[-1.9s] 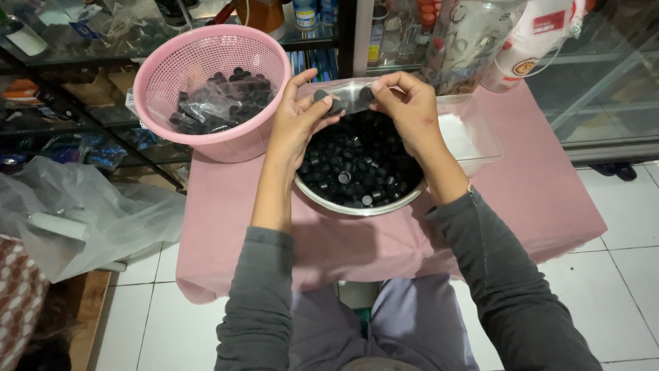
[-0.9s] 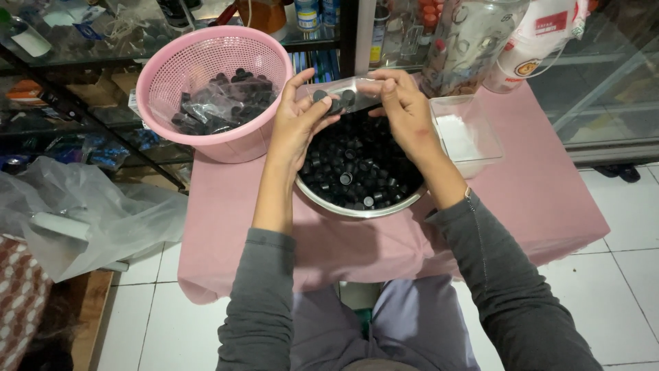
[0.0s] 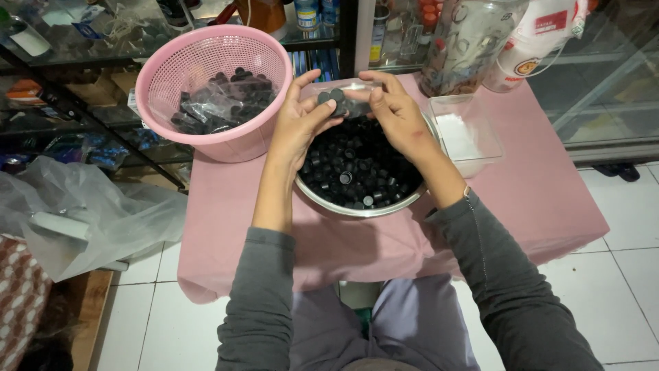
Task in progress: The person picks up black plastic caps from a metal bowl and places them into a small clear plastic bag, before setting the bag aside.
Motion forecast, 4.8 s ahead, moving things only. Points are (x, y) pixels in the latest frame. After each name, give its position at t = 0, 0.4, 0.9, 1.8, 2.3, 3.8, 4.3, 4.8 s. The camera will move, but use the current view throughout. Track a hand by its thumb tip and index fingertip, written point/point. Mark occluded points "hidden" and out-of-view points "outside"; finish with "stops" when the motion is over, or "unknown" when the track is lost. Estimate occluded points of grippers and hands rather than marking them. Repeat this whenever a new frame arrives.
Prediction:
small clear plastic bag: (340, 99) (341, 101) (330, 86) (330, 86) (336, 87) (342, 97) stops
black plastic cap: (337, 95) (334, 97) (318, 86) (319, 85) (321, 85) (330, 94) stops
black plastic cap: (345, 177) (345, 177) (345, 177) (349, 144) (379, 83) (350, 98) (343, 99) (341, 100)
left hand: (334, 103)/(320, 72) (333, 102)/(320, 73) (316, 92)/(302, 68) (318, 94)/(308, 75) (322, 95)/(316, 81) (327, 98)/(314, 75) (328, 97)/(315, 73) (334, 102)/(317, 73)
right hand: (374, 93)/(347, 92) (369, 92)/(346, 90) (354, 114)/(353, 112) (348, 151)/(341, 147) (379, 89)/(377, 73) (387, 77)/(363, 91) (374, 88)/(357, 98) (361, 99)/(350, 90)

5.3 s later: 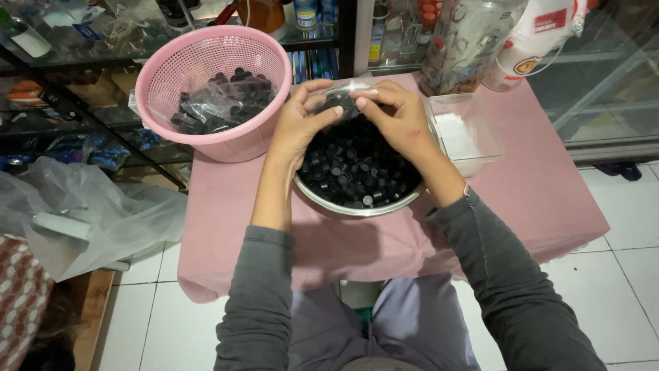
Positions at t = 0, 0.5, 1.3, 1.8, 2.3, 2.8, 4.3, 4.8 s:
small clear plastic bag: (342, 101) (342, 105) (275, 65) (200, 97) (208, 96) (216, 95) (215, 107) (215, 107)
left hand: (342, 111)/(331, 81) (360, 121)/(353, 99) (254, 55)/(250, 56) (237, 89)/(245, 83) (262, 90)/(251, 74) (277, 110)/(250, 93) (330, 101)/(335, 110) (338, 104)/(338, 118)
right hand: (357, 100)/(353, 93) (355, 109)/(359, 93) (352, 160)/(351, 139) (352, 159)/(353, 140) (354, 161)/(353, 142) (354, 162)/(354, 141) (349, 154)/(353, 140) (442, 82)/(442, 88)

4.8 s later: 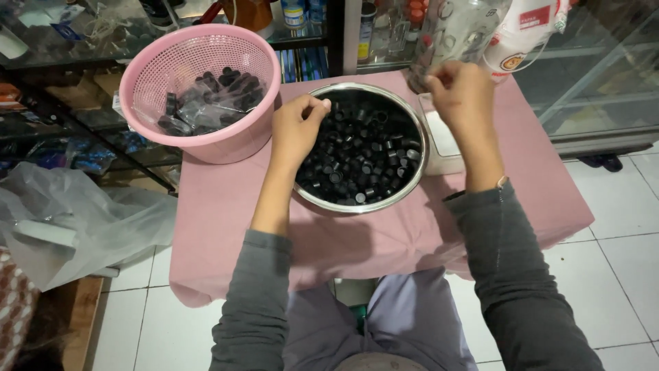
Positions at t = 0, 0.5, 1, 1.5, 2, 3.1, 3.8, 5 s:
small clear plastic bag: hidden hidden hidden (363, 107) (326, 118) (330, 126) stops
left hand: (327, 103)/(328, 116) (324, 94)/(331, 115) (324, 98)/(328, 117) (335, 99)/(337, 93) (309, 96)/(319, 96) (331, 107)/(331, 105) (337, 104)/(337, 101) (335, 109)/(329, 89)
right hand: (430, 79)/(430, 85) (453, 121)/(446, 117) (461, 116)/(455, 117) (378, 83)/(379, 86) (335, 142)/(334, 139) (348, 120)/(342, 110) (356, 94)/(350, 81) (340, 108)/(341, 103)

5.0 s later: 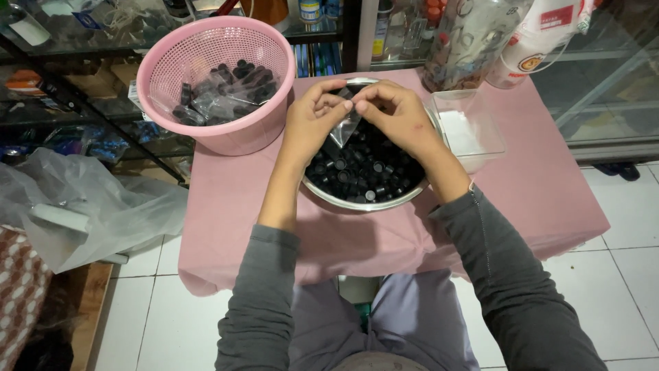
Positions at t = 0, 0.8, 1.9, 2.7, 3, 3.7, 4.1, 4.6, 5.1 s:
small clear plastic bag: (346, 120) (350, 111) (345, 98) (345, 97) (345, 98) (341, 85) (344, 86) (340, 87) (344, 81)
black plastic cap: hidden hidden hidden hidden hidden hidden (353, 161) (368, 100) (384, 77)
left hand: (350, 104)/(345, 84) (352, 111)/(342, 73) (350, 108)/(325, 61) (346, 105)/(325, 64) (345, 107)/(326, 65) (327, 93)/(303, 62) (330, 92)/(307, 63) (322, 92)/(304, 62) (321, 90)/(301, 62)
right hand: (354, 104)/(355, 98) (357, 101)/(358, 104) (360, 102)/(354, 102) (363, 101)/(351, 101) (366, 90)/(358, 96) (348, 148)/(331, 144) (357, 169)/(342, 166) (363, 105)/(364, 94) (390, 80)/(385, 63)

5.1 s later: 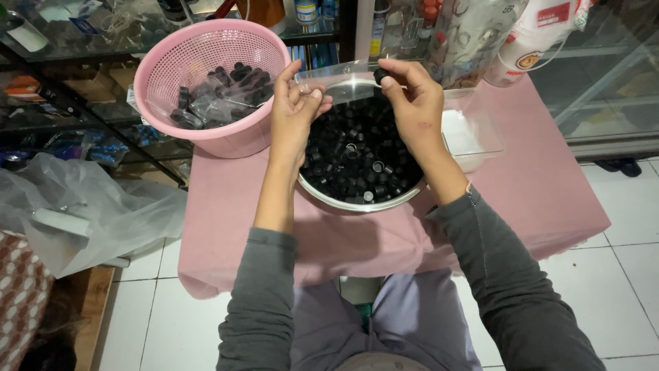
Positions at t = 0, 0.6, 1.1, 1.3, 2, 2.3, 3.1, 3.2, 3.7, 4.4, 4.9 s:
small clear plastic bag: (341, 81) (342, 91) (341, 84) (342, 85) (344, 95) (348, 96) (351, 95) (350, 96) (346, 90) (340, 86) (334, 84)
black plastic cap: (381, 76) (370, 90) (361, 83) (350, 85) (335, 92) (335, 93) (332, 92) (332, 92) (318, 86) (317, 86) (313, 85)
black plastic cap: hidden hidden hidden hidden hidden hidden hidden hidden hidden (355, 158) (353, 113)
left hand: (318, 91)/(298, 63) (330, 96)/(315, 68) (325, 94)/(310, 68) (326, 92)/(310, 67) (336, 101)/(316, 66) (340, 102)/(334, 82) (336, 96)/(336, 91) (333, 96)/(333, 87) (320, 88)/(319, 81) (315, 86)/(315, 75) (312, 86)/(305, 67)
right hand: (386, 79)/(381, 63) (372, 83)/(374, 82) (390, 73)/(371, 80) (380, 79)/(363, 81) (362, 98)/(348, 94) (361, 98)/(347, 94) (359, 100)/(346, 103) (355, 102)/(342, 103) (395, 69)/(381, 68) (353, 169)/(347, 156) (350, 125)/(346, 109)

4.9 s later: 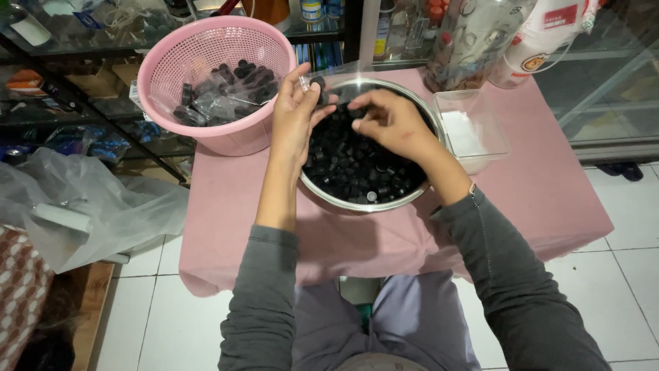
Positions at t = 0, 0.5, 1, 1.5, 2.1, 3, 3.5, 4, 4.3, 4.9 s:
small clear plastic bag: (339, 83) (344, 83) (345, 91) (344, 89) (346, 93) (348, 92) (348, 98) (342, 91) (339, 83) (340, 85)
black plastic cap: (317, 83) (318, 83) (324, 87) (323, 87) (326, 89) (331, 89) (331, 96) (323, 89) (314, 85) (314, 86)
black plastic cap: (357, 112) (385, 74) (367, 92) (353, 95) (342, 96) (343, 102) (346, 108) (337, 101) (331, 96) (332, 98)
left hand: (317, 85)/(309, 65) (320, 85)/(313, 68) (325, 88)/(319, 71) (324, 85)/(317, 69) (324, 87)/(319, 70) (338, 96)/(321, 67) (344, 103)/(329, 69) (334, 96)/(317, 68) (325, 88)/(310, 65) (326, 90)/(311, 65)
right hand: (354, 125)/(351, 109) (390, 75)/(379, 63) (372, 88)/(373, 82) (380, 83)/(363, 85) (359, 108)/(353, 86) (359, 104)/(353, 90) (346, 121)/(342, 92) (362, 100)/(356, 82) (364, 103)/(364, 106) (348, 176)/(344, 165)

